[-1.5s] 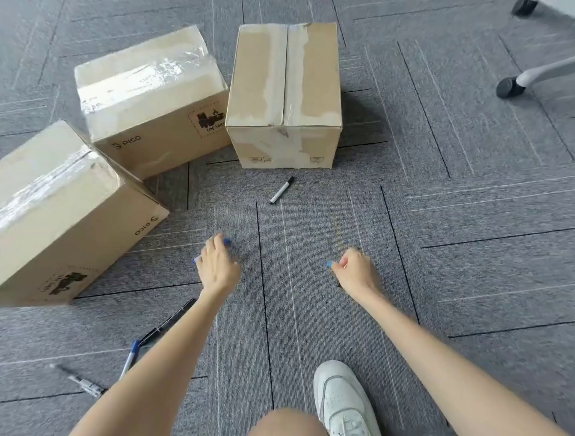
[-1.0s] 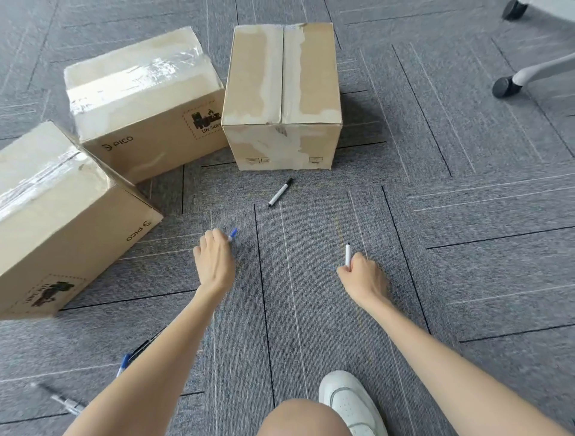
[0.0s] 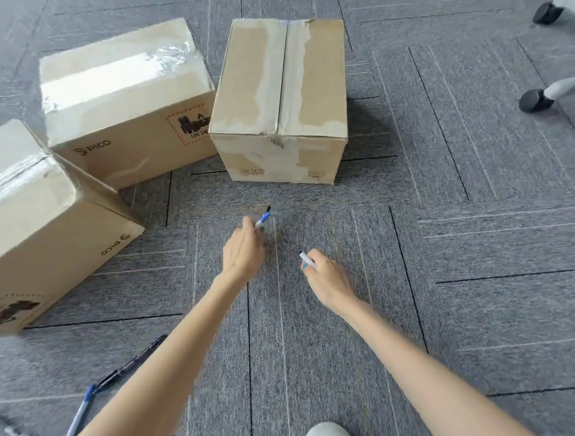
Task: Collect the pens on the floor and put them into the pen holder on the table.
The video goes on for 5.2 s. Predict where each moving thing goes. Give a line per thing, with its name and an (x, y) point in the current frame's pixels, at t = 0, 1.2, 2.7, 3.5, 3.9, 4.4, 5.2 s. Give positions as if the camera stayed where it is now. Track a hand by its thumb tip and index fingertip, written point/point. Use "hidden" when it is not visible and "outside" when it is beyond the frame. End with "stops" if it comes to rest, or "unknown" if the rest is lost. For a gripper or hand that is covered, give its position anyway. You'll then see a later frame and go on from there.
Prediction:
bunch of blue-capped and black pens: (262, 219) outside outside outside outside outside outside
bunch of black and white pens: (307, 260) (109, 384) outside outside outside outside outside
left hand: (255, 227)/(253, 230) outside outside outside outside outside outside
right hand: (306, 263)/(303, 268) (123, 384)/(111, 368) outside/(7, 429) outside outside outside outside

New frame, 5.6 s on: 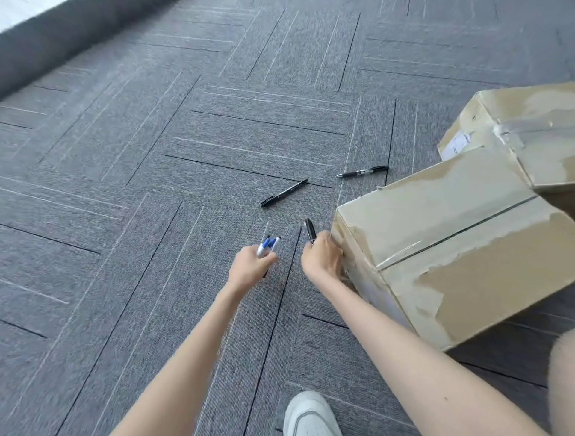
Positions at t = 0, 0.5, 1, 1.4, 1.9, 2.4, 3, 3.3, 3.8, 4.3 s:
bunch of blue-capped and black pens: (266, 247) (251, 220) (275, 175) (281, 185) (287, 165) outside hidden hidden hidden hidden
bunch of black and white pens: (311, 232) (293, 212) (328, 149) (346, 168) (333, 132) outside hidden hidden hidden hidden
left hand: (274, 257)/(268, 265) (260, 218)/(254, 234) (279, 173)/(280, 183) (289, 191)/(274, 186) (293, 165)/(285, 173) outside unknown
right hand: (316, 241)/(322, 239) (292, 217)/(299, 228) (337, 160)/(337, 161) (363, 169)/(359, 161) (340, 139)/(341, 137) outside unknown

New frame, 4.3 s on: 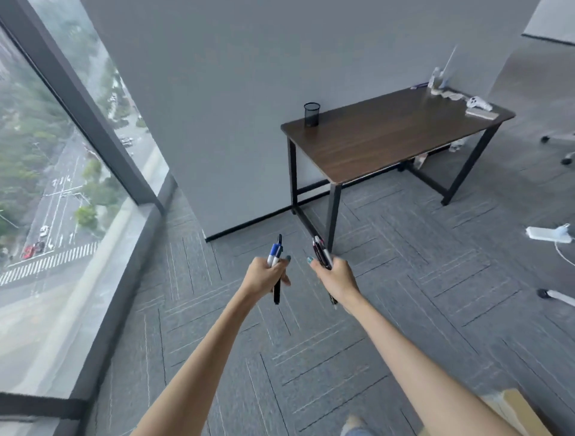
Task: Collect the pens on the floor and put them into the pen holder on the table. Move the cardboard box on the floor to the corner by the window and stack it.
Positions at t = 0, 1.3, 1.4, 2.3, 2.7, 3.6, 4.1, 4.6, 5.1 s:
bunch of blue-capped and black pens: (276, 259) (309, 93) (307, 91) (297, 102) (301, 108) (319, 114) stops
bunch of black and white pens: (323, 256) (327, 91) (326, 89) (315, 94) (317, 98) (322, 105) stops
left hand: (288, 257)/(285, 277) (316, 85)/(317, 90) (315, 83)/(318, 87) (301, 95)/(307, 96) (303, 97)/(305, 98) (318, 111)/(308, 105) (327, 109)/(316, 104) (324, 107)/(313, 104) (319, 117)/(324, 113)
right hand: (311, 261)/(321, 272) (322, 87)/(320, 91) (322, 84)/(320, 87) (311, 88)/(308, 94) (313, 93)/(308, 98) (319, 105)/(316, 102) (327, 105)/(324, 103) (334, 107)/(331, 106) (337, 114)/(334, 114)

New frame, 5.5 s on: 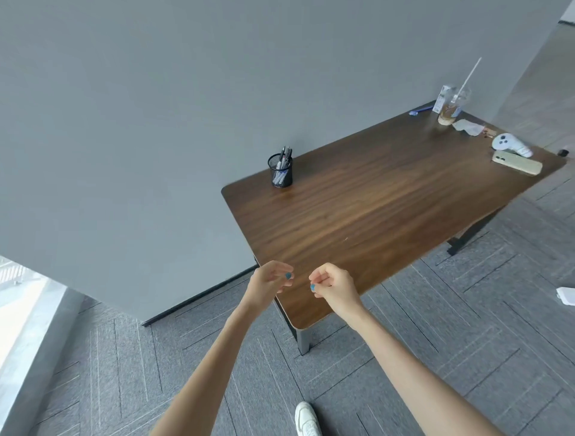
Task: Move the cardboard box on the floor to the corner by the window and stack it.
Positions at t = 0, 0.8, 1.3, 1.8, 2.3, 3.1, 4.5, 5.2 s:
left hand: (281, 279)/(291, 273) outside unknown
right hand: (317, 288)/(313, 283) outside unknown

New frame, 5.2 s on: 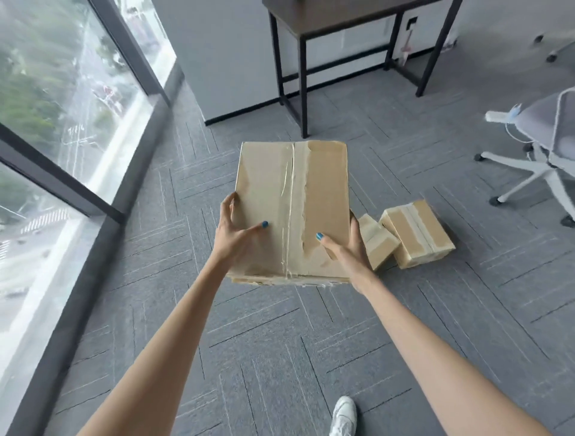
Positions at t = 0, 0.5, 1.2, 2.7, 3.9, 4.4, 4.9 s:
taped cardboard box: (291, 212) (200, 120) outside outside (176, 104) (179, 111) (178, 109)
left hand: (269, 222)/(240, 191) (159, 120)/(109, 88) outside outside (167, 103)/(159, 99) (172, 110)/(163, 106) (174, 122)/(174, 110)
right hand: (316, 237)/(341, 210) (230, 122)/(261, 91) outside outside (179, 101)/(185, 94) (184, 109)/(187, 101) (187, 118)/(179, 112)

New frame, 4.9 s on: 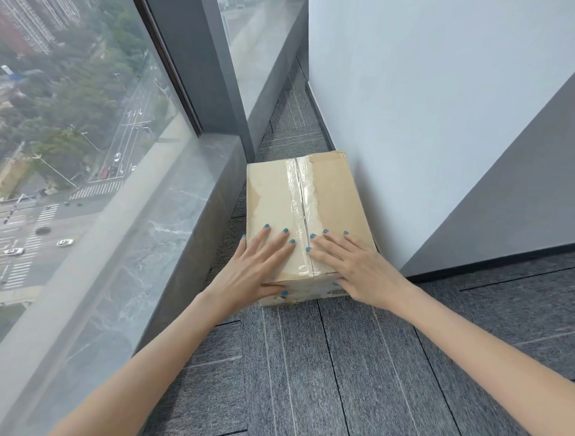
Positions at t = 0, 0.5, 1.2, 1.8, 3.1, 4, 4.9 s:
taped cardboard box: (305, 227) (315, 193) (305, 163) (302, 161) (302, 161) (302, 161) hidden
left hand: (285, 292)/(290, 239) (301, 243)/(303, 199) (294, 200)/(289, 162) (285, 105)/(291, 98) unknown
right hand: (339, 281)/(311, 248) (351, 237)/(321, 203) (330, 196)/(311, 164) (358, 89)/(333, 87) unknown

